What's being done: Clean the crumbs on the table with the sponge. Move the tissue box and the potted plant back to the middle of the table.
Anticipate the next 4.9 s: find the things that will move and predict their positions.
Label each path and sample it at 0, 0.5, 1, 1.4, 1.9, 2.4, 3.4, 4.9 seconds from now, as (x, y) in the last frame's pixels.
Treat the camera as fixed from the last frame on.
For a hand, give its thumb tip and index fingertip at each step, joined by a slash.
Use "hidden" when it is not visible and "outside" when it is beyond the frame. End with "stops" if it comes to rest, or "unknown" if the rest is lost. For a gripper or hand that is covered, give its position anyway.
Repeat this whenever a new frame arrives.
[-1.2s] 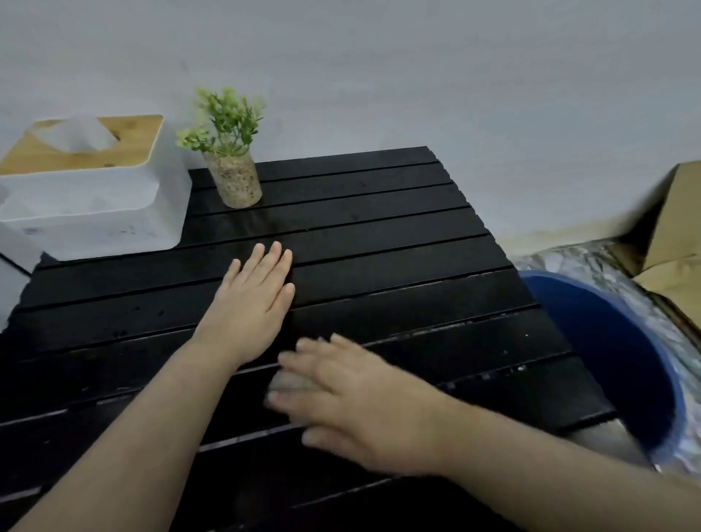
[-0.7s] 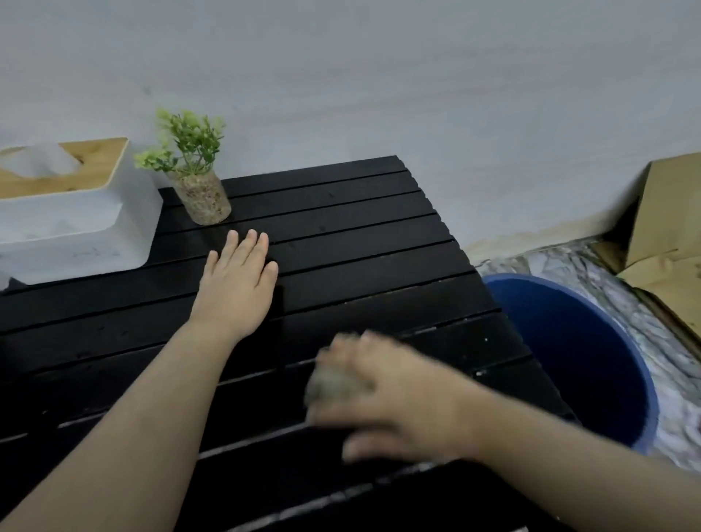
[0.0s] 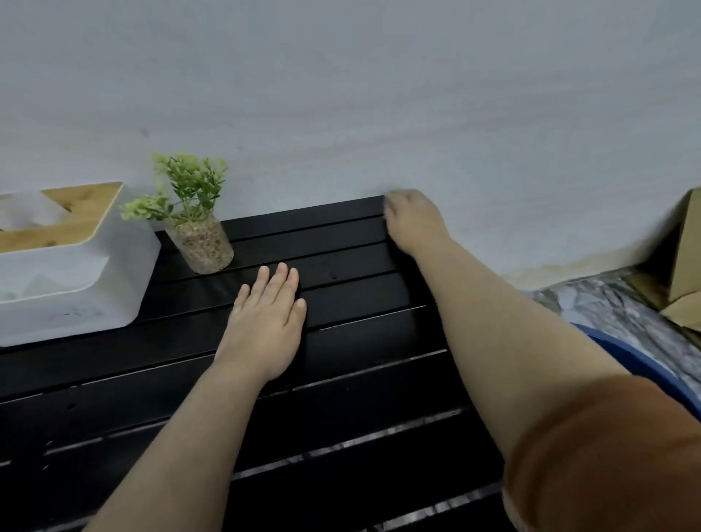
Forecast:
small gray sponge: (391, 205) (563, 407) outside outside hidden hidden hidden hidden
white tissue box with wooden lid: (61, 264) (61, 264) (61, 264) (61, 264) (61, 264) (61, 264) (55, 263) (282, 212)
small potted green plant: (194, 217) (194, 217) (194, 217) (194, 217) (194, 217) (190, 216) (361, 178) (371, 171)
left hand: (299, 296)/(291, 263) (376, 393)/(362, 341) outside outside (56, 238)/(44, 194) (45, 243)/(74, 213) (55, 238)/(81, 218) (228, 195)/(239, 203)
right hand: (390, 205)/(390, 199) (554, 436)/(539, 379) outside outside (203, 294)/(228, 259) (156, 224)/(187, 205) (357, 185)/(409, 175) (307, 178)/(315, 164)

